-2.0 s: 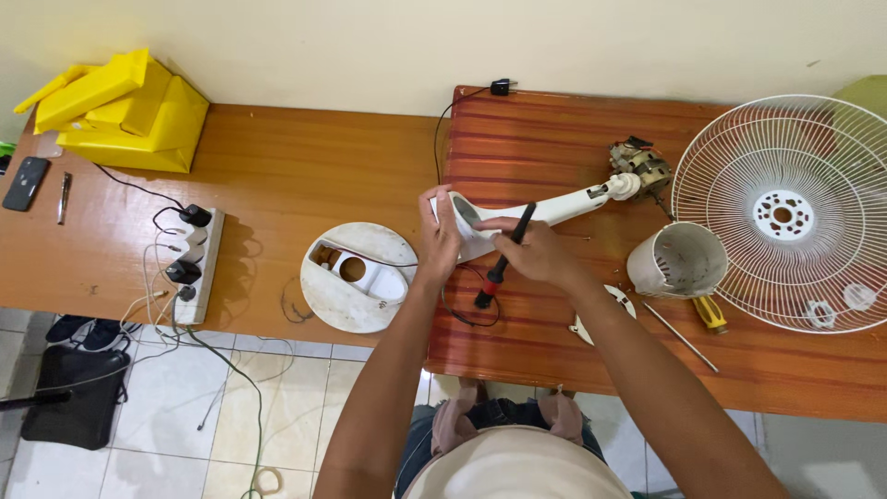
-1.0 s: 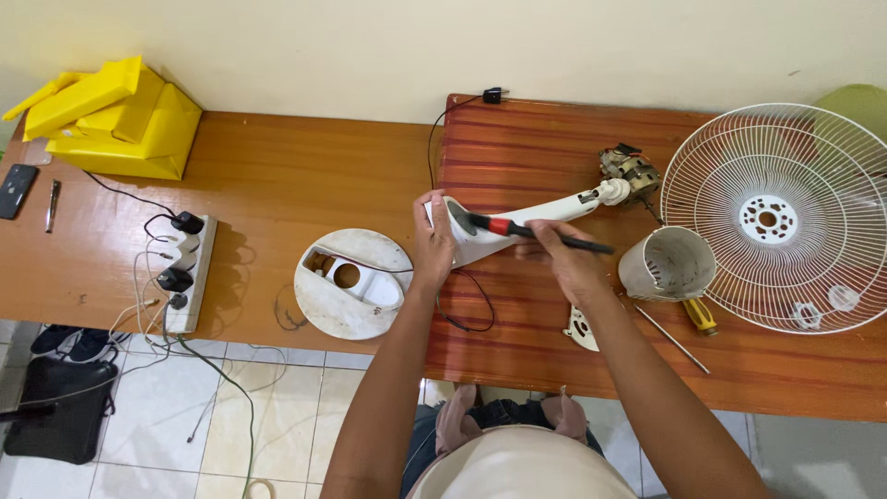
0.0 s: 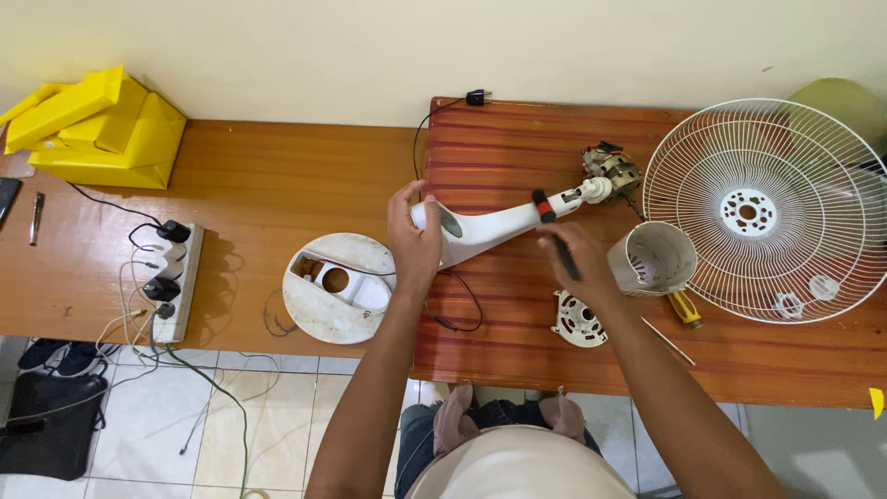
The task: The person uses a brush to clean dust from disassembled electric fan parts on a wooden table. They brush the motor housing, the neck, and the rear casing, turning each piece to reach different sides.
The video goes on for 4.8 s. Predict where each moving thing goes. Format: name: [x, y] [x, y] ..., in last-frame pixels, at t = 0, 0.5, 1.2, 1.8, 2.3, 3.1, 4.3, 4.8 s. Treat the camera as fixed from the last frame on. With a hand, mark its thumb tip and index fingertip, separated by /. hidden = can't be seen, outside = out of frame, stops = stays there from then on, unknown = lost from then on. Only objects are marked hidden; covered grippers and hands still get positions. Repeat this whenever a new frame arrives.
black brush with red collar: [557, 236] [556, 235] [635, 205] [665, 182] [637, 184] [676, 155] [714, 232] [674, 242]
white fan neck with attached motor: [510, 222] [511, 224] [509, 226] [518, 225] [518, 224] [519, 221] [510, 229] [476, 218]
left hand: [431, 199]/[421, 185] [573, 304]/[576, 289] [456, 225]/[445, 206] [446, 205]/[445, 213] [448, 207]/[442, 221] [448, 199]/[440, 209] [538, 248]/[521, 211] [515, 218]/[534, 192]
right hand: [543, 238]/[542, 227] [541, 236]/[541, 228] [621, 198]/[631, 192] [667, 174]/[658, 177] [642, 169]/[633, 179] [683, 148]/[673, 154] [700, 232]/[697, 223] [647, 267]/[657, 243]

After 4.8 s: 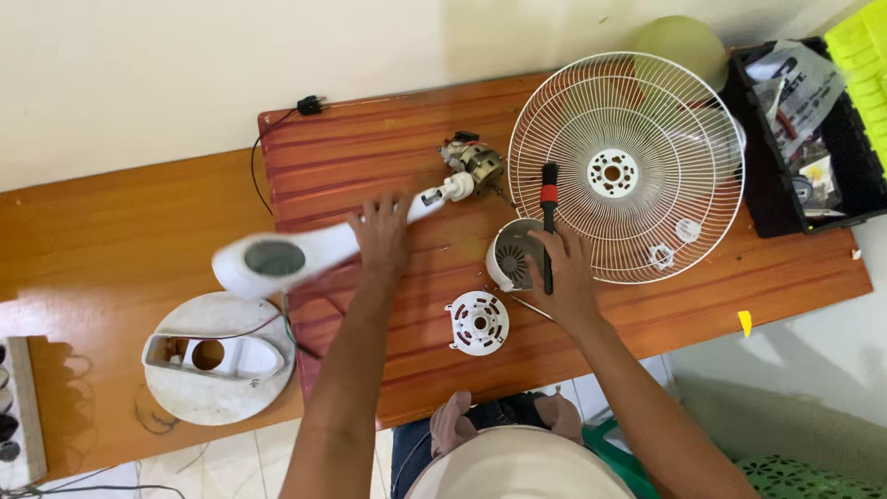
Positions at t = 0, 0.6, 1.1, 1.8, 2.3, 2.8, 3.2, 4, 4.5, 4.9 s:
black brush with red collar: [549, 227] [541, 224] [598, 237] [589, 249] [581, 244] [619, 246] [572, 258] [580, 242] [587, 234] [592, 232]
white fan neck with attached motor: [352, 238] [344, 175] [358, 183] [390, 188] stops
white vented rear motor casing: [520, 256] [515, 257] [525, 257] [541, 255] [525, 256] [507, 249] [484, 224] [465, 220] [474, 226] [475, 222]
left hand: [396, 227]/[408, 195] [391, 179]/[405, 146] [407, 193]/[397, 145] [576, 309]/[513, 225] [551, 261]/[489, 214] [533, 280]/[463, 234] [505, 265]/[446, 213] [487, 257]/[432, 222] [490, 260]/[442, 231] [496, 262]/[430, 218]
right hand: [529, 258]/[533, 233] [524, 256]/[526, 228] [585, 247]/[583, 234] [579, 257]/[572, 245] [580, 254]/[567, 236] [624, 250]/[609, 235] [572, 262]/[564, 241] [574, 248]/[565, 226] [582, 238]/[571, 217] [583, 239]/[575, 216]

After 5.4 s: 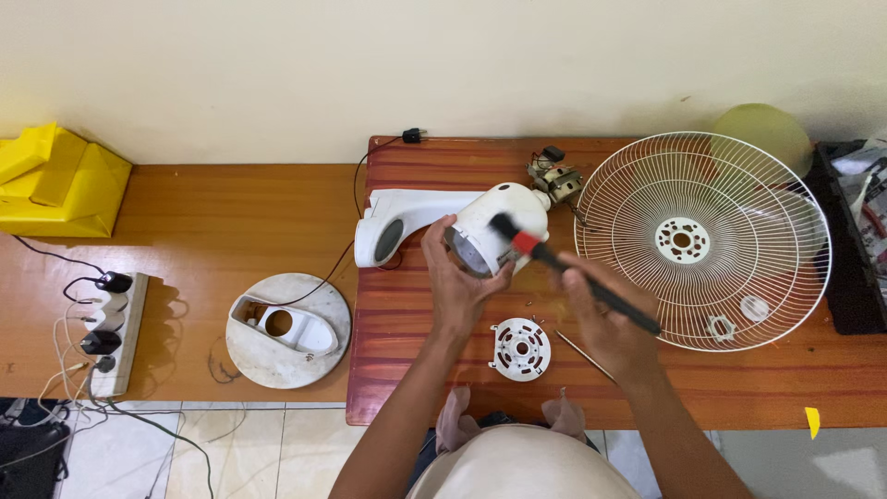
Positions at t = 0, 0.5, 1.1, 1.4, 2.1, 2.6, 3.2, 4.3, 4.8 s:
black brush with red collar: [574, 273] [565, 282] [597, 262] [574, 271] [595, 254] [612, 231] [605, 220] [642, 187] [629, 220]
white vented rear motor casing: [498, 230] [496, 227] [483, 225] [483, 222] [495, 216] [507, 217] [505, 214] [496, 136] [509, 182]
left hand: [515, 270]/[450, 216] [497, 247]/[441, 213] [482, 238]/[427, 220] [469, 227]/[430, 225] [450, 216]/[452, 230] [450, 215]/[492, 223] [450, 225]/[485, 226] [511, 205]/[494, 189] [497, 238]/[519, 228]
right hand: [566, 276]/[561, 256] [565, 284]/[558, 264] [588, 265]/[584, 245] [566, 280]/[558, 259] [569, 255]/[570, 232] [585, 230]/[590, 211] [581, 215]/[580, 199] [612, 177]/[611, 160] [610, 206]/[601, 202]

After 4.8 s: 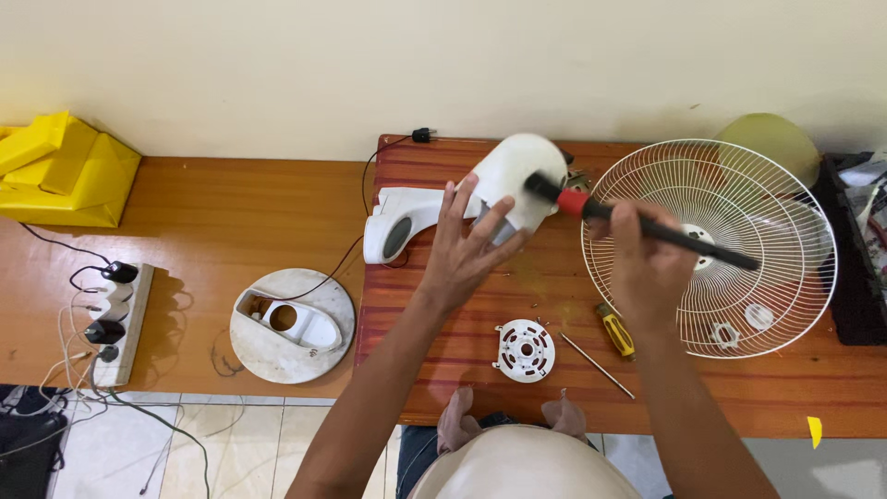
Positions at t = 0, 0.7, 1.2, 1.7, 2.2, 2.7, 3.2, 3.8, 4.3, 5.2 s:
black brush with red collar: [639, 223] [604, 256] [603, 241] [629, 222] [622, 213] [603, 210] [612, 215] [613, 213] [597, 184] [615, 142]
white vented rear motor casing: [517, 183] [492, 237] [516, 199] [524, 204] [510, 201] [494, 203] [503, 199] [534, 206] [492, 199] [492, 167]
left hand: [504, 240]/[527, 230] [470, 239]/[457, 251] [463, 207]/[487, 222] [473, 208]/[488, 222] [461, 206]/[477, 213] [447, 212]/[465, 213] [448, 207]/[478, 215] [527, 249]/[494, 206] [517, 246]/[467, 177] [524, 213]/[441, 146]
right hand: [620, 208]/[611, 204] [594, 248]/[584, 238] [587, 237]/[582, 223] [620, 214]/[612, 201] [610, 204]/[598, 197] [589, 198]/[581, 191] [600, 207]/[591, 200] [635, 205]/[612, 207] [620, 170]/[597, 182] [614, 123]/[593, 128]

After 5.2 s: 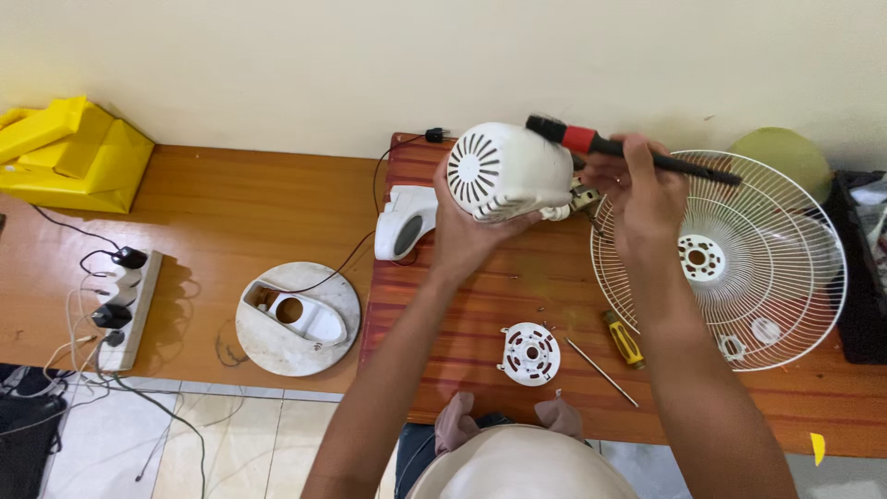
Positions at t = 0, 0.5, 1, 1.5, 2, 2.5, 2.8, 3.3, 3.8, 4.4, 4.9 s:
black brush with red collar: [632, 152] [644, 188] [642, 178] [630, 190] [613, 205] [619, 204] [631, 199] [649, 184] [675, 188] [682, 187] [681, 161]
white vented rear motor casing: [509, 172] [504, 177] [512, 176] [482, 167] [490, 173] [485, 177] [488, 171] [503, 173] [525, 182] [548, 180] [545, 177]
left hand: [538, 219]/[459, 149] [536, 219]/[452, 156] [510, 205]/[483, 143] [464, 190]/[501, 140] [500, 194]/[478, 136] [520, 205]/[445, 143] [517, 199]/[432, 136] [525, 205]/[443, 144] [529, 197]/[471, 179] [496, 191]/[544, 188] [491, 188]/[541, 189]
right hand: [633, 134]/[611, 138] [649, 177]/[628, 171] [642, 166]/[622, 164] [609, 180]/[603, 169] [597, 195]/[587, 188] [609, 191]/[596, 184] [623, 184]/[611, 175] [639, 172]/[624, 163] [663, 183]/[653, 168] [688, 174]/[675, 173] [690, 164]/[684, 153]

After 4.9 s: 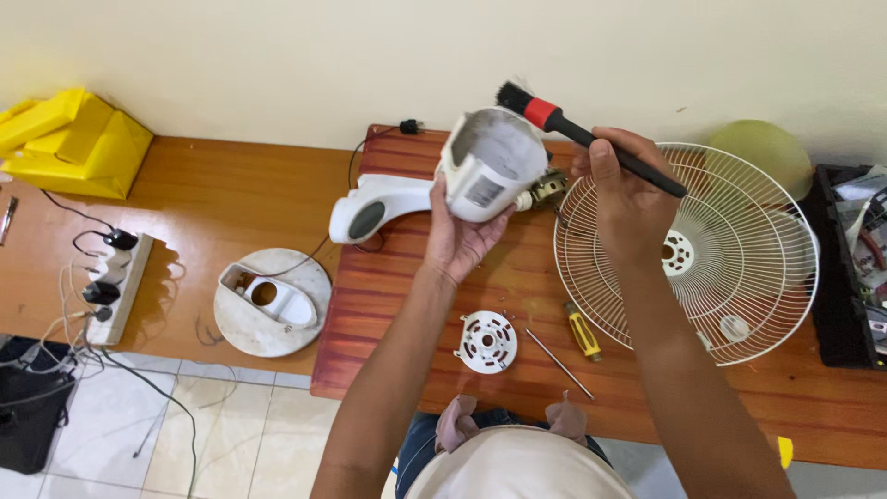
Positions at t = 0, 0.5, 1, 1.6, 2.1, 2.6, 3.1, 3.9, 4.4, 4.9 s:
black brush with red collar: [592, 141] [554, 131] [544, 128] [532, 131] [551, 144] [538, 160] [558, 162] [553, 128] [532, 157] [522, 164]
white vented rear motor casing: [491, 164] [485, 176] [451, 134] [454, 140] [457, 147] [442, 128] [437, 138] [437, 153] [433, 152] [442, 155]
left hand: [435, 174]/[492, 176] [473, 209]/[431, 143] [444, 170]/[447, 137] [441, 184]/[474, 173] [437, 186]/[479, 175] [442, 186]/[414, 124] [446, 192]/[394, 129] [427, 189]/[427, 161] [428, 186]/[422, 156] [452, 199]/[403, 132]
right hand: [598, 145]/[596, 134] [563, 116]/[561, 119] [547, 119]/[544, 119] [541, 120]/[536, 123] [549, 134]/[546, 130] [552, 154]/[547, 149] [562, 162]/[560, 152] [552, 124]/[550, 119] [546, 141]/[539, 141] [516, 166]/[518, 156]

